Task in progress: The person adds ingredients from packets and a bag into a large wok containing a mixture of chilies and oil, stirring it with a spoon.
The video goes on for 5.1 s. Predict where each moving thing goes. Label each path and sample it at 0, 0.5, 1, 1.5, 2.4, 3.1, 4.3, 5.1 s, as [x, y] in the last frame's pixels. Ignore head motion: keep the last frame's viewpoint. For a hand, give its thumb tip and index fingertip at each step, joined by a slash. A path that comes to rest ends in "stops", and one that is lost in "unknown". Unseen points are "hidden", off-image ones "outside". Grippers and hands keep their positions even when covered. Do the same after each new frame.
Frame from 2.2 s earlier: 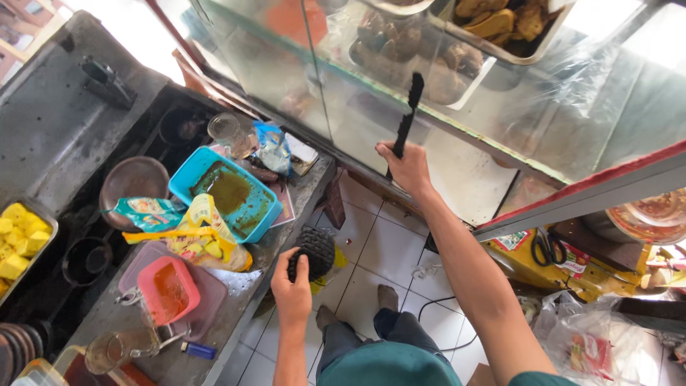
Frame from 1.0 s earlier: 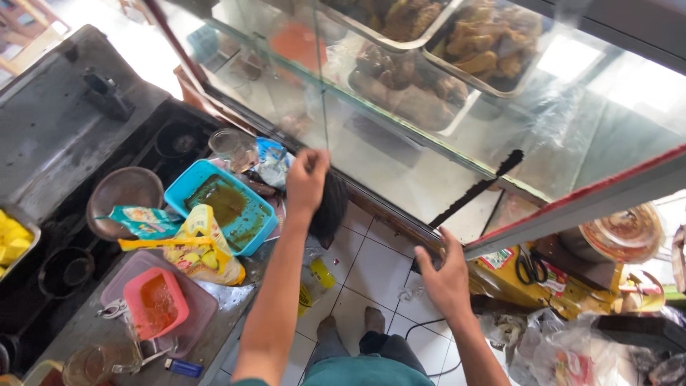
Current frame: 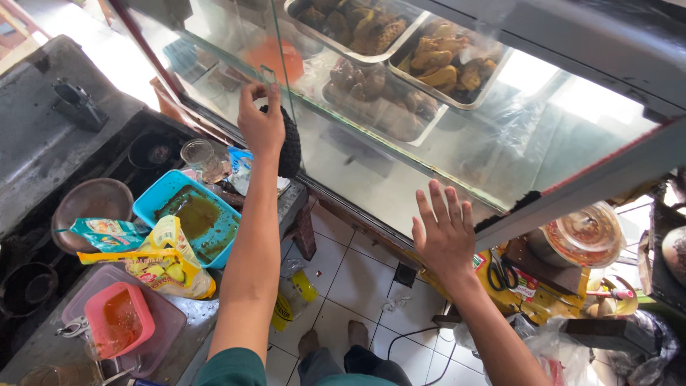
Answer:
black knitted pot holder: [288, 145] [349, 247] [382, 363] outside outside outside outside outside
sliding glass door with black edge: [439, 134] [401, 181] stops
left hand: [276, 85]/[264, 89] [363, 225]/[346, 201] [388, 348]/[391, 334] outside outside outside outside outside
right hand: [416, 218]/[419, 191] [387, 262]/[412, 221] [399, 365]/[404, 355] outside outside outside outside outside

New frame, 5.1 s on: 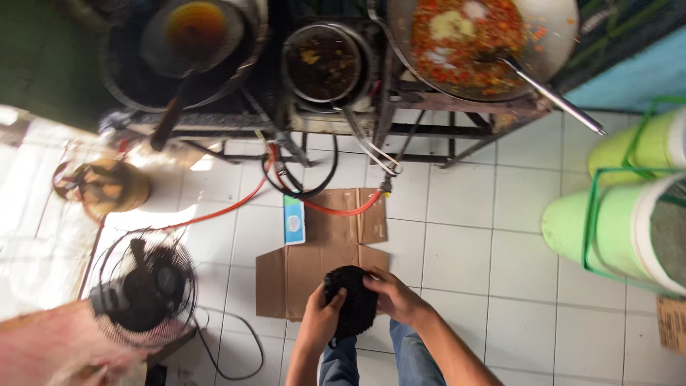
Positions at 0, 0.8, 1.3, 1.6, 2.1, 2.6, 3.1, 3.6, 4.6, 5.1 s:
black knitted pot holder: [352, 300] outside outside outside outside outside outside outside outside outside
left hand: [343, 287]/[346, 279] outside outside outside outside outside outside outside outside outside
right hand: [368, 279]/[356, 276] outside outside outside outside outside outside outside outside outside

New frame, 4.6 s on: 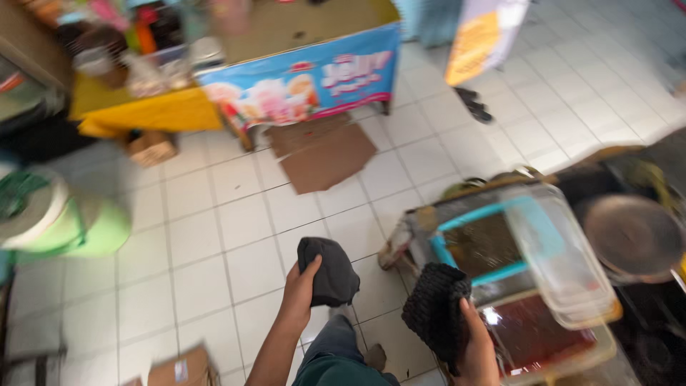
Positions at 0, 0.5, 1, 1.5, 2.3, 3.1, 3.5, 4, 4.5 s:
black knitted pot holder: [437, 309] [198, 345] outside outside outside outside outside outside outside
dark cloth with yellow patch: [329, 271] [134, 380] outside outside outside outside outside outside outside
left hand: [318, 256]/[323, 255] [127, 367]/[135, 352] outside outside outside outside outside outside outside
right hand: [467, 302]/[453, 288] [199, 326]/[200, 319] outside outside outside outside outside outside outside

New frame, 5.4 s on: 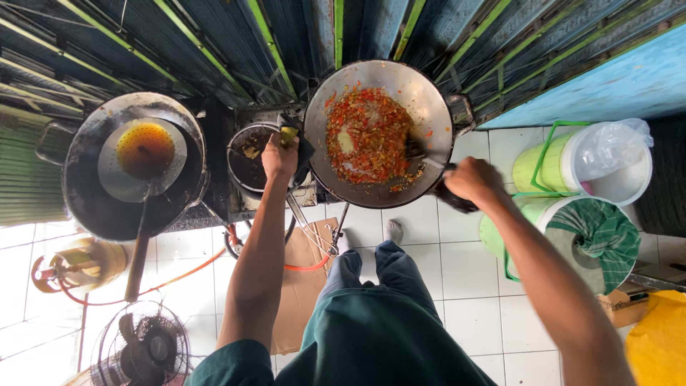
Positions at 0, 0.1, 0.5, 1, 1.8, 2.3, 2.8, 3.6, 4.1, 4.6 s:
black knitted pot holder: [452, 193] [422, 191] [430, 195] [398, 189] [426, 145] [436, 202] [399, 166] [420, 168] [430, 192] [465, 202]
dark cloth with yellow patch: [297, 149] [297, 144] [295, 146] [296, 146] [304, 141] [299, 139] [299, 137] [301, 135] [300, 137] [297, 130]
long metal cooking spoon: [427, 159] [402, 162] [396, 163] [380, 158] [406, 132] [396, 175] [376, 144] [387, 154] [393, 174] [418, 186]
left hand: [297, 139]/[285, 140] [299, 138]/[287, 140] [295, 138]/[285, 137] [297, 138]/[285, 139] [303, 135]/[293, 134] [300, 130]/[291, 131] [300, 131]/[289, 131] [302, 129]/[291, 128] [302, 129]/[290, 126] [297, 123]/[289, 125]
right hand: [444, 172]/[459, 180] [416, 173]/[428, 179] [435, 197]/[438, 182] [395, 170]/[408, 178] [425, 149]/[437, 155] [447, 218]/[442, 196] [412, 182]/[409, 159] [430, 185]/[426, 164] [434, 195]/[436, 184] [463, 206]/[469, 196]

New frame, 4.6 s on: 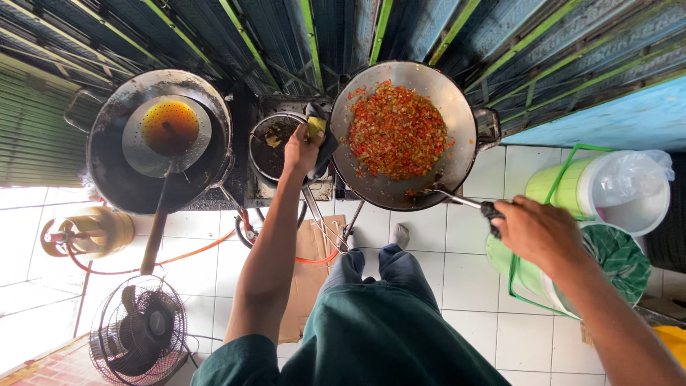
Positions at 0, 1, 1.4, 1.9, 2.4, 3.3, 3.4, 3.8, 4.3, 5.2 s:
black knitted pot holder: [492, 216] [447, 170] [458, 202] [455, 192] [440, 183] [419, 174] [428, 184] [513, 190] [499, 163] [482, 175]
long metal cooking spoon: [452, 197] [429, 140] [426, 167] [427, 159] [423, 148] [404, 160] [407, 166] [478, 162] [468, 139] [449, 150]
left hand: [321, 132]/[313, 133] [322, 133]/[314, 134] [320, 132]/[311, 131] [321, 129]/[312, 129] [324, 131]/[316, 129] [322, 130]/[315, 127] [323, 128]/[315, 125] [325, 125]/[315, 124] stops
right hand: [491, 219]/[495, 211] [443, 149]/[457, 159] [460, 199]/[472, 197] [442, 171]/[456, 181] [435, 163]/[448, 171] [421, 183]/[432, 189] [430, 193]/[436, 186] [512, 193]/[534, 200] [498, 169]/[515, 178] [478, 184]/[501, 177]

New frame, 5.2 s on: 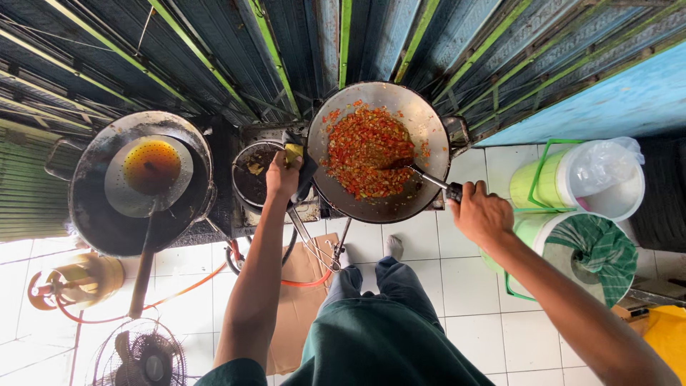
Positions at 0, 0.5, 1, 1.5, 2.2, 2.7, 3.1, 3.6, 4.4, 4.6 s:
black knitted pot holder: [453, 193] [435, 191] [449, 191] [401, 188] [401, 183] [464, 171] [411, 189] [417, 175] [425, 136] [427, 153]
long metal cooking spoon: [420, 173] [405, 164] [414, 170] [381, 174] [381, 173] [434, 156] [381, 172] [398, 172] [397, 127] [390, 148]
right hand: [450, 202]/[471, 193] [419, 170]/[435, 179] [447, 198]/[461, 195] [401, 195]/[413, 198] [403, 190]/[416, 191] [460, 176]/[472, 192] [415, 197]/[421, 190] [415, 176]/[427, 178] [439, 144]/[436, 129] [440, 160]/[432, 143]

